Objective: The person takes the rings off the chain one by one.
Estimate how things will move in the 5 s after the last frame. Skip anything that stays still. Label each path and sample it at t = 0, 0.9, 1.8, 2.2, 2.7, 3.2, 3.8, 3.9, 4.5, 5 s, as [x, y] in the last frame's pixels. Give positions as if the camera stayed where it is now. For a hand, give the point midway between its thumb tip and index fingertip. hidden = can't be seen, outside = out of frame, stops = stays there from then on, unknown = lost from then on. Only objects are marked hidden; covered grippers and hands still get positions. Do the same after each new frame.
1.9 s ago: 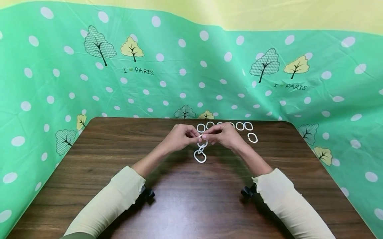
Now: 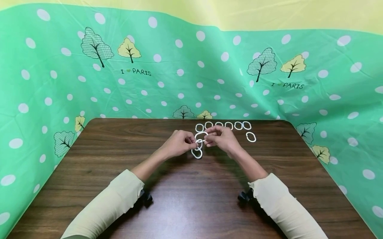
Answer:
white plastic ring: [202, 137] [203, 140] [215, 137] [219, 138] [228, 137] [237, 137] stops
right hand: [211, 135] [213, 138] [222, 140] [226, 140] [235, 140] [242, 139] [244, 137] [245, 137] [244, 137] [238, 137]

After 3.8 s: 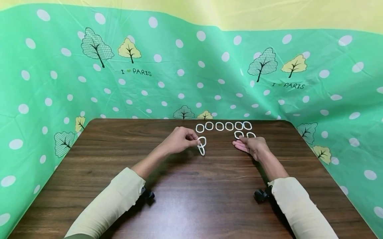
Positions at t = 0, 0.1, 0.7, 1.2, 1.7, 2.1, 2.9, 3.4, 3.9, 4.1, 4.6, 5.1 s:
white plastic ring: [202, 141] [202, 141] [201, 140] [201, 140] [200, 140] [201, 140] [201, 139] [203, 135] stops
white plastic ring: [201, 149] [202, 148] [201, 148] [200, 147] [201, 147] [202, 148] [201, 147] [204, 143] stops
right hand: [245, 138] [245, 137] [244, 137] [239, 137] [223, 136] [211, 136] [207, 136] [210, 131] [210, 128] stops

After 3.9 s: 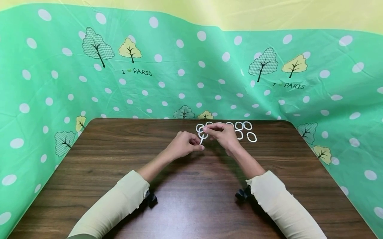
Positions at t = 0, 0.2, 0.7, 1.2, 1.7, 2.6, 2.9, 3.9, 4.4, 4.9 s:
white plastic ring: [203, 133] [203, 133] [202, 134] [205, 134] [219, 125] [224, 135] [215, 137] [212, 137] stops
left hand: [208, 148] [209, 148] [209, 148] [207, 148] [205, 147] [200, 142] [200, 143] [203, 141] stops
right hand: [210, 128] [210, 127] [211, 128] [213, 127] [228, 120] [232, 132] [223, 135] [219, 139] stops

